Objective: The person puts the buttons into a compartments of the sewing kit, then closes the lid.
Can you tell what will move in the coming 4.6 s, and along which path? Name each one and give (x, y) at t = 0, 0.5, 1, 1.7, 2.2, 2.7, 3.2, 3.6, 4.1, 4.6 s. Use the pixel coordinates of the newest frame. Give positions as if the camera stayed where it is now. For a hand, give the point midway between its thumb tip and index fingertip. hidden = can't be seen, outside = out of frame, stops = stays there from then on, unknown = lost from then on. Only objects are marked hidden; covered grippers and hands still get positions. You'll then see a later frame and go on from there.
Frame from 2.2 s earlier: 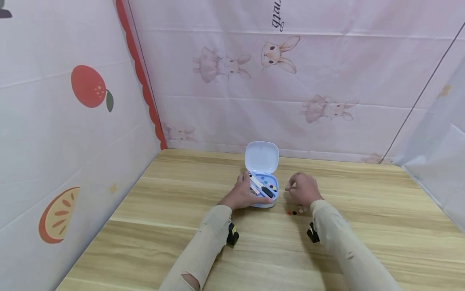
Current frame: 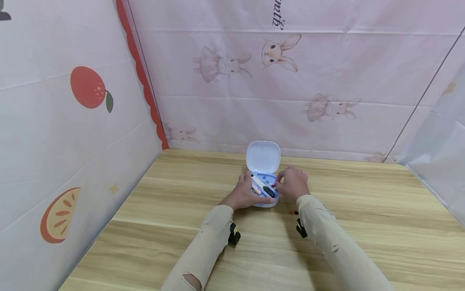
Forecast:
right hand: (273, 185) (272, 185) (272, 185) (271, 185) (278, 181) (293, 190) (298, 202) stops

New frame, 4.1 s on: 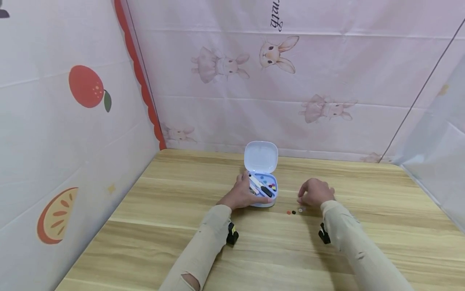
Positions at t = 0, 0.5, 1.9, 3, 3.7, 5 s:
pinkish red button: (299, 201) (300, 201) (299, 199) (276, 182) (271, 183) (272, 184)
right hand: (296, 200) (296, 199) (299, 199) (274, 181) (269, 184) (268, 184)

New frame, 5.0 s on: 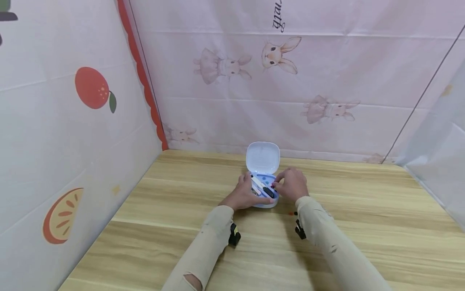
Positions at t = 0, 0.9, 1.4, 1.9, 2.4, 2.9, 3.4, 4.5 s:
orange button: (291, 213) (291, 213) (291, 213) (290, 212) (289, 210) (291, 204) (291, 202) (290, 193)
right hand: (270, 185) (279, 184) (288, 205) (286, 207) (285, 206) (286, 203) (287, 201) (289, 194)

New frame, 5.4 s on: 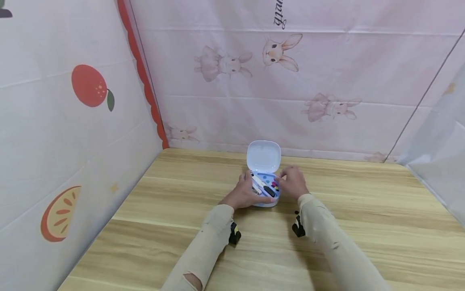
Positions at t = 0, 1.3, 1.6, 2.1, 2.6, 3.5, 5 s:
right hand: (274, 180) (268, 181) (269, 180) (268, 181) (273, 175) (299, 206) (295, 203)

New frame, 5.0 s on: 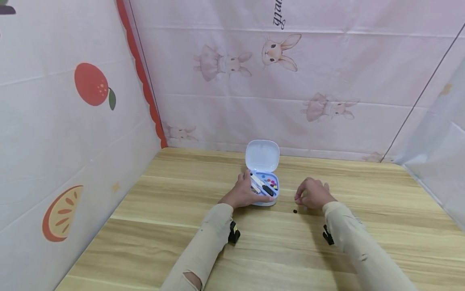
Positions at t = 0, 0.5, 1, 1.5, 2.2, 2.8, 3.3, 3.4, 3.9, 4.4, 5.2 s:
white button: (297, 201) (298, 199) (297, 198) (294, 190) (284, 184) (277, 186) stops
right hand: (293, 202) (295, 200) (295, 199) (291, 191) (281, 183) (275, 185) stops

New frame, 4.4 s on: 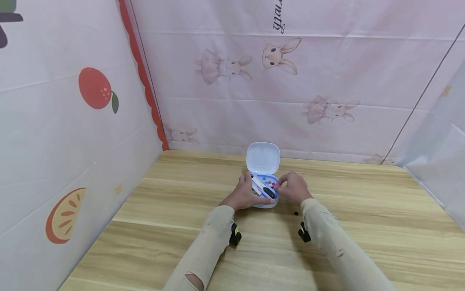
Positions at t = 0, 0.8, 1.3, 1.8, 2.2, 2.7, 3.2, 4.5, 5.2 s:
right hand: (273, 189) (273, 188) (274, 184) (290, 187) (302, 200) (303, 207) (302, 208) (299, 203) (301, 202)

